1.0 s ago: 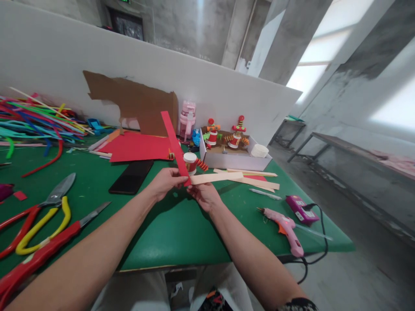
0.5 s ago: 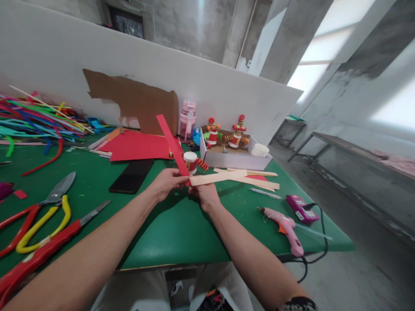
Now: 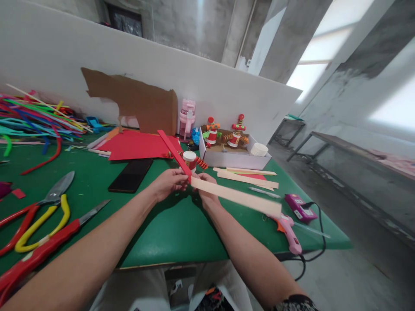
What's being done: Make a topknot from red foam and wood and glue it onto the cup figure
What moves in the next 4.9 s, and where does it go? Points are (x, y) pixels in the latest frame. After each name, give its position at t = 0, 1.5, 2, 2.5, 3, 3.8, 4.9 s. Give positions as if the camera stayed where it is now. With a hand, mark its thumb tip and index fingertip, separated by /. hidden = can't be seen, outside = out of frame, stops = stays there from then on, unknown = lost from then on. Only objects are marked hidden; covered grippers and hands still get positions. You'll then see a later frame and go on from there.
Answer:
red strip: (176, 154) (183, 163) (184, 135) (172, 130) (169, 134) (199, 146) (198, 157)
beige wood-colored strip: (235, 196) (162, 215) (157, 219) (155, 218) (154, 218) (183, 178) (133, 165)
left hand: (193, 178)/(191, 178) (195, 177)/(188, 182) (188, 176)/(186, 182) (188, 175)/(186, 181) (190, 177)/(186, 183) (187, 200)/(193, 202) (192, 174)/(189, 174)
right hand: (192, 171)/(195, 181) (196, 169)/(193, 172) (196, 171)/(191, 169) (196, 173)/(190, 172) (197, 173)/(191, 175) (198, 173)/(196, 176) (187, 172)/(187, 175)

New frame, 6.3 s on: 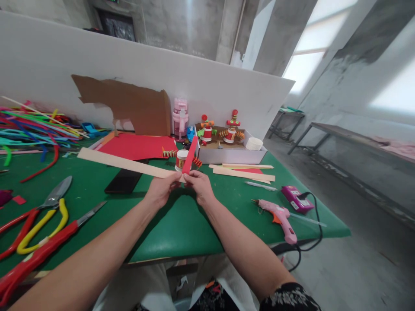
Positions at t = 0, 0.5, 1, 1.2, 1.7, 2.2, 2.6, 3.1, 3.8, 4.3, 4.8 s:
red strip: (191, 155) (188, 153) (190, 154) (191, 154) (193, 138) (164, 212) (161, 224) (166, 221) (156, 220) (157, 220) (162, 192)
beige wood-colored strip: (130, 165) (127, 164) (127, 160) (137, 160) (150, 168) (148, 165) (144, 162) (130, 156) (137, 152) (135, 148) (197, 128)
left hand: (185, 172)/(180, 175) (183, 173)/(180, 173) (184, 175)/(178, 175) (186, 178)/(182, 176) (183, 176)/(180, 175) (185, 175)/(180, 177) (185, 175)/(181, 175) (184, 172)/(182, 174) (187, 175)/(185, 173) (184, 173)/(180, 172) (180, 170)/(178, 166)
right hand: (181, 172)/(185, 177) (176, 173)/(181, 181) (182, 170)/(184, 176) (182, 172)/(185, 175) (182, 175)/(184, 173) (181, 173)/(185, 174) (180, 172)/(184, 174) (181, 172)/(184, 173) (181, 172)/(184, 174) (182, 172)/(182, 174) (187, 166)/(191, 168)

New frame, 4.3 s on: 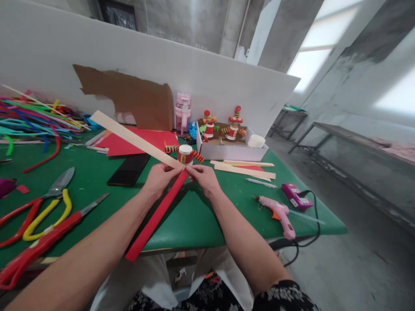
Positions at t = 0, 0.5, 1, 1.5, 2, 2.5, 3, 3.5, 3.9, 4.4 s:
red strip: (160, 213) (164, 186) (167, 163) (134, 154) (140, 152) (141, 152) (154, 150) (157, 147) stops
beige wood-colored strip: (138, 142) (200, 124) (226, 135) (193, 144) (194, 147) (195, 149) (200, 153) (221, 167) (220, 194) (154, 218)
left hand: (187, 168)/(182, 167) (183, 165)/(180, 161) (189, 177)/(193, 167) (186, 165)/(180, 168) (186, 167)/(182, 168) (186, 169)/(183, 168) (186, 172)/(183, 171) (186, 173)/(183, 171) stops
right hand: (184, 167)/(184, 169) (189, 161)/(193, 163) (202, 155)/(206, 157) (183, 166)/(186, 168) (181, 167)/(185, 171) (183, 166)/(186, 169) (189, 162)/(188, 165) (184, 169)/(187, 169) stops

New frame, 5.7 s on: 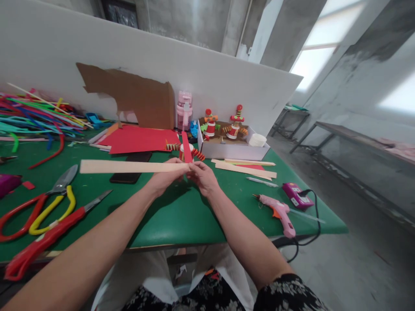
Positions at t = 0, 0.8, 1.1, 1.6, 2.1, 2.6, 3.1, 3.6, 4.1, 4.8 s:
red strip: (187, 148) (187, 147) (188, 149) (198, 149) (213, 150) (168, 207) (162, 207) (154, 180) (143, 165) (144, 166)
beige wood-colored strip: (134, 167) (127, 162) (132, 156) (138, 153) (145, 145) (145, 144) (146, 146) (176, 147) (183, 147) (183, 147)
left hand: (192, 169)/(185, 170) (188, 166)/(182, 171) (188, 167)/(183, 168) (188, 169)/(183, 169) (189, 172)/(183, 171) (190, 170)/(185, 170) (188, 169)/(184, 168) (192, 172)/(189, 167) (186, 162)/(179, 165) (186, 163)/(181, 165)

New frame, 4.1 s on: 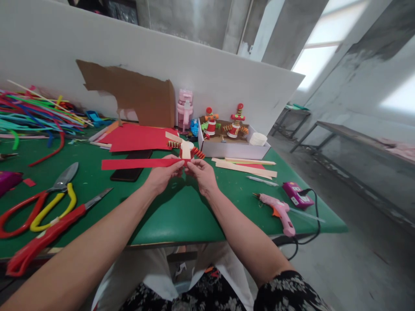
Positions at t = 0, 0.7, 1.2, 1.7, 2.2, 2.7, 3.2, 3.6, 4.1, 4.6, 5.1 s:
red strip: (144, 163) (145, 164) (143, 162) (143, 160) (146, 156) (157, 153) (160, 146) (160, 145) (164, 138) (166, 141) (163, 138)
beige wood-colored strip: (184, 146) (184, 146) (189, 145) (191, 144) (195, 142) (197, 145) (209, 151) (201, 148) (212, 151) (214, 156) (211, 156)
left hand: (187, 161)/(180, 164) (187, 161)/(182, 163) (189, 164)/(183, 165) (189, 165)/(182, 166) (190, 166)/(184, 168) (187, 164)/(182, 165) (189, 168)/(185, 170) (189, 165)/(184, 168) (191, 168)/(186, 167) (186, 172)/(182, 170) (183, 169)/(180, 167)
right hand: (185, 161)/(190, 163) (185, 161)/(190, 164) (185, 162)/(189, 165) (185, 164)/(188, 166) (186, 163)/(189, 165) (186, 163)/(188, 163) (185, 165)/(186, 163) (183, 165)/(187, 166) (184, 164)/(186, 165) (205, 151)/(204, 154) (247, 149)/(240, 149)

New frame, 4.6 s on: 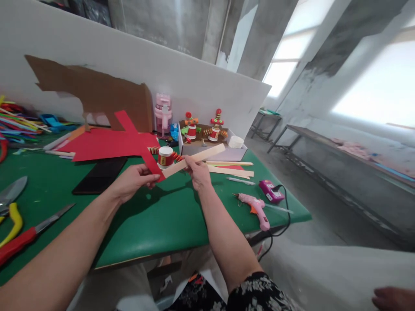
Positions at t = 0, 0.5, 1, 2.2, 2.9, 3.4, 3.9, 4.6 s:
red strip: (140, 146) (137, 143) (133, 147) (142, 146) (166, 133) (170, 136) (166, 130) (174, 137)
beige wood-colored strip: (194, 159) (191, 160) (186, 146) (124, 199) (127, 176) (122, 169) (107, 179) (114, 166)
left hand: (164, 177)/(160, 175) (160, 175)/(158, 173) (164, 169)/(162, 167) (165, 174)/(164, 173) (168, 173)/(164, 171) (162, 165)/(159, 171) (167, 167)/(164, 172) (167, 168)/(165, 172)
right hand: (184, 155)/(183, 158) (225, 151)/(219, 151) (162, 166)/(164, 163) (160, 169)/(163, 173) (175, 160)/(173, 164) (170, 162)/(170, 165) (167, 164)/(167, 166) (164, 167)/(166, 169)

